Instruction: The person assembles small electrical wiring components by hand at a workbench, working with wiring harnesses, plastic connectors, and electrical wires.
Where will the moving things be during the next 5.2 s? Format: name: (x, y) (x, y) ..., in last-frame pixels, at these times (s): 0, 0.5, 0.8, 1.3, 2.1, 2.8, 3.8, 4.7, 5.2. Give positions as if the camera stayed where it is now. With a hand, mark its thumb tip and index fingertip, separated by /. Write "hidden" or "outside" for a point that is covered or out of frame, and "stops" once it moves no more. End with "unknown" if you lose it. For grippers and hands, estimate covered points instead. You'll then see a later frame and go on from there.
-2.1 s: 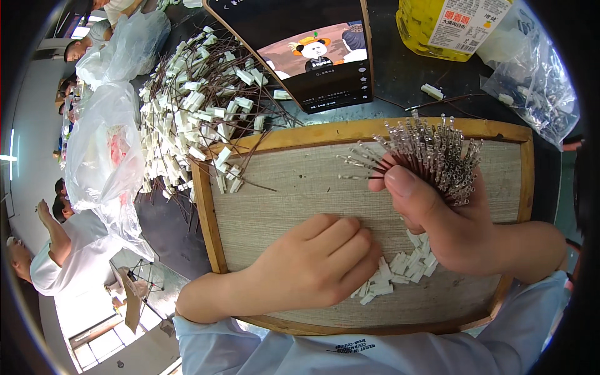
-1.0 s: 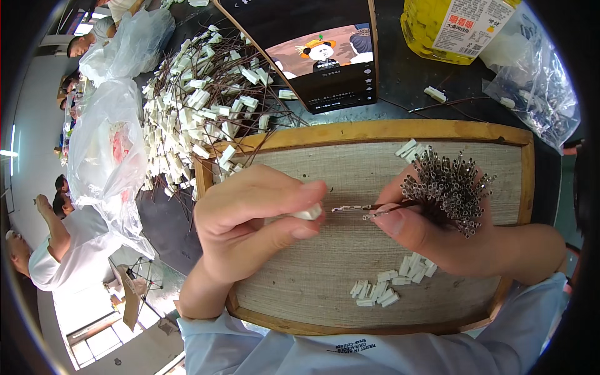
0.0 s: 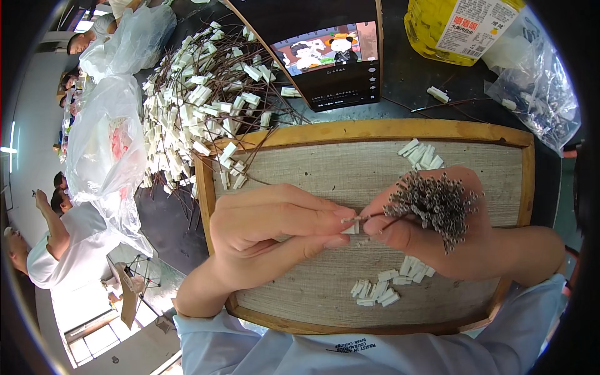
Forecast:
bundle of brown wires with metal terminals: (431, 206) (457, 151) (464, 153) (454, 171) (446, 193) (486, 155) (444, 158) (437, 192) (438, 195)
white plastic connector: hidden hidden hidden (329, 174) (354, 219) hidden hidden hidden hidden
left hand: (333, 241)/(339, 225) (377, 271)/(409, 234) (384, 265)/(407, 230) (326, 189)/(342, 151) (340, 236)/(345, 210) (379, 253)/(406, 224) (345, 221)/(363, 200) (337, 232)/(340, 211) (341, 233)/(343, 213)
right hand: (381, 243)/(374, 232) (421, 159)/(405, 141) (421, 160)/(409, 150) (403, 184)/(401, 180) (391, 216)/(387, 201) (440, 162)/(426, 155) (402, 175)/(400, 176) (385, 207)/(388, 207) (380, 223)/(375, 219)

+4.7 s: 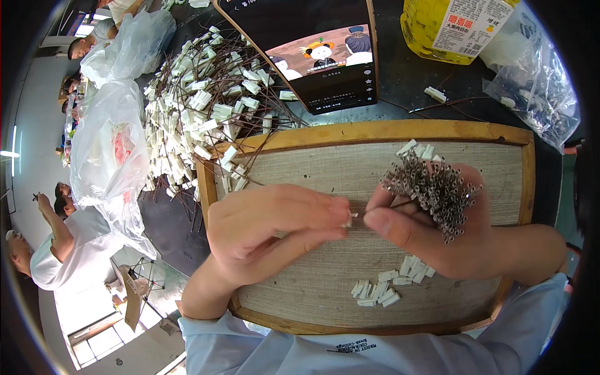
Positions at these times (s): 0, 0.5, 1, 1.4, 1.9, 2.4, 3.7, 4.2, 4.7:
bundle of brown wires with metal terminals: (433, 193) (433, 196) (496, 151) (501, 141) (569, 151) hidden (450, 142) (442, 136) (441, 160)
heap of loose white connectors: (401, 275) (401, 275) (401, 275) (425, 263) (439, 213) (404, 204) (353, 236) stops
left hand: (333, 234)/(335, 214) (337, 235)/(338, 215) (370, 264)/(391, 216) (393, 276)/(415, 206) (443, 286)/(471, 250) (431, 221)/(448, 180) (329, 193)/(326, 161) (320, 206)/(326, 181) (335, 207)/(335, 190)
right hand: (381, 209)/(384, 209) (374, 225)/(370, 221) (467, 134)/(427, 149) (462, 131)/(438, 167) unknown

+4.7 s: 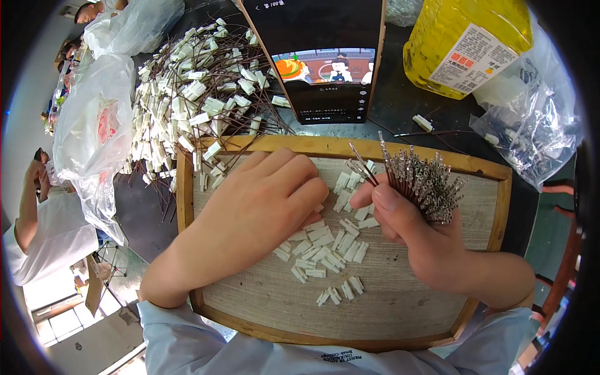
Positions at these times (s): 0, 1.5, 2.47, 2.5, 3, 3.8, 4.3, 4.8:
bundle of brown wires with metal terminals: (422, 184) (429, 205) (425, 190) (426, 179) (422, 171) (424, 191) (400, 207) (419, 166)
white plastic connector: hidden (312, 201) (289, 187) (252, 158) hidden hidden hidden hidden
left hand: (311, 215)/(313, 199) (309, 216)/(319, 185) (266, 189)/(267, 172) (244, 164)/(242, 150) (318, 206)/(330, 182) (307, 218)/(327, 189) (314, 233)/(319, 222) (321, 228)/(337, 206)
right hand: (380, 188)/(365, 194) (370, 212)/(379, 206) (363, 214)/(358, 206) (371, 203)/(363, 198) (384, 182)/(367, 187) (366, 208)/(365, 212) (350, 229)/(346, 224) (388, 177)/(381, 197)

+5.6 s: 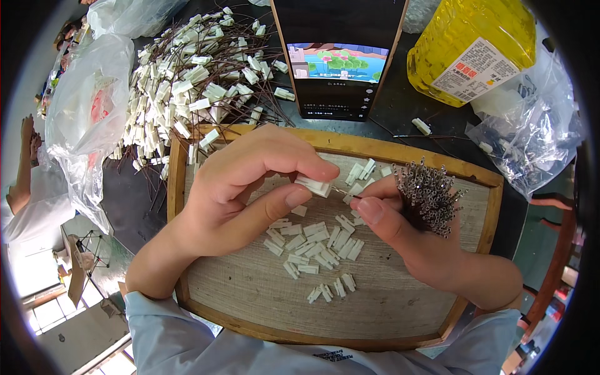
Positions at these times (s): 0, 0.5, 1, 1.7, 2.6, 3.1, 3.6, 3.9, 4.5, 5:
bundle of brown wires with metal terminals: (427, 198) (411, 209) (445, 167) (427, 177) (416, 200) (415, 176) (427, 188) (419, 213) (466, 164) (430, 168)
white plastic connector: (299, 210) (299, 210) (299, 210) (299, 210) (301, 212) (301, 213) (315, 197) (334, 218) hidden hidden
left hand: (300, 193)/(318, 175) (309, 224)/(332, 216) (314, 226)/(357, 201) (301, 189)/(323, 166) (303, 215)/(294, 222) (288, 219)/(296, 204) (302, 208)/(312, 183) (319, 226)/(326, 207) (301, 187)/(316, 158) (344, 223)/(354, 180)
right hand: (368, 207)/(362, 207) (352, 228)/(349, 222) (412, 168)/(383, 160) (379, 191)/(376, 186) (355, 217)/(355, 207) (378, 190)/(374, 189) (368, 205)/(369, 204) (357, 223)/(359, 217) (435, 161)/(424, 186) (404, 175)/(391, 184)

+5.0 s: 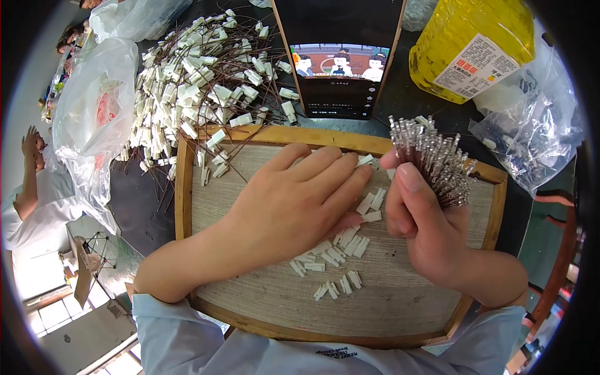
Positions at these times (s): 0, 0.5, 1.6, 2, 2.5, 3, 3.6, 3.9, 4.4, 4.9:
bundle of brown wires with metal terminals: (431, 164) (418, 172) (404, 188) (418, 174) (419, 187) (426, 194) (409, 172) (418, 180) (431, 190) (431, 190)
white plastic connector: hidden (321, 160) (316, 179) (316, 179) (316, 184) (334, 203) hidden hidden hidden hidden
white plastic connector: hidden (335, 198) (335, 198) (335, 198) (335, 198) (335, 198) (335, 198) (333, 199) (317, 182) (320, 182)
left hand: (348, 221)/(357, 178) (316, 195)/(321, 174) (309, 215)/(321, 205) (266, 179)/(271, 150) (301, 194)/(316, 179) (313, 214)/(330, 195) (272, 185)/(289, 158) (308, 225)/(330, 203) (298, 186)/(299, 168) (302, 188)/(302, 170)
right hand: (405, 172)/(393, 180) (380, 187)/(374, 184) (362, 218)/(360, 210) (385, 187)/(378, 181) (366, 213)/(368, 209) (363, 214)/(363, 204) (386, 181)/(376, 173) (373, 198)/(370, 195) (368, 204)/(371, 200) (367, 203)/(370, 199)

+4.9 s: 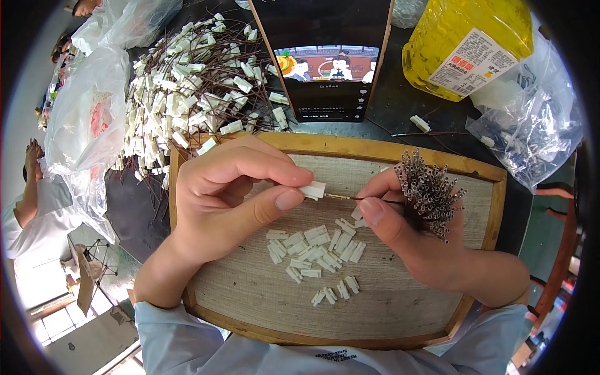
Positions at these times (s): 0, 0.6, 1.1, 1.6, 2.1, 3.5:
bundle of brown wires with metal terminals: (428, 195) (412, 207) (434, 198) (493, 213) (460, 173) (427, 176)
heap of loose white connectors: (321, 248) (321, 248) (321, 248) (344, 269) (335, 252) (313, 248)
white plastic connector: (312, 190) (327, 223) (300, 215) hidden hidden hidden
single brown wire with metal terminal: (351, 198) (368, 216) (358, 207) hidden hidden hidden
left hand: (294, 197)/(293, 179) (318, 239)/(325, 213) (292, 236)/(278, 200) (350, 273)/(377, 230) (339, 262)/(361, 216) (286, 213)/(292, 157)
right hand: (363, 210)/(366, 205) (357, 226)/(355, 223) (362, 219)/(362, 209) (447, 183)/(432, 213) (419, 167)/(411, 204) (381, 201)/(373, 200)

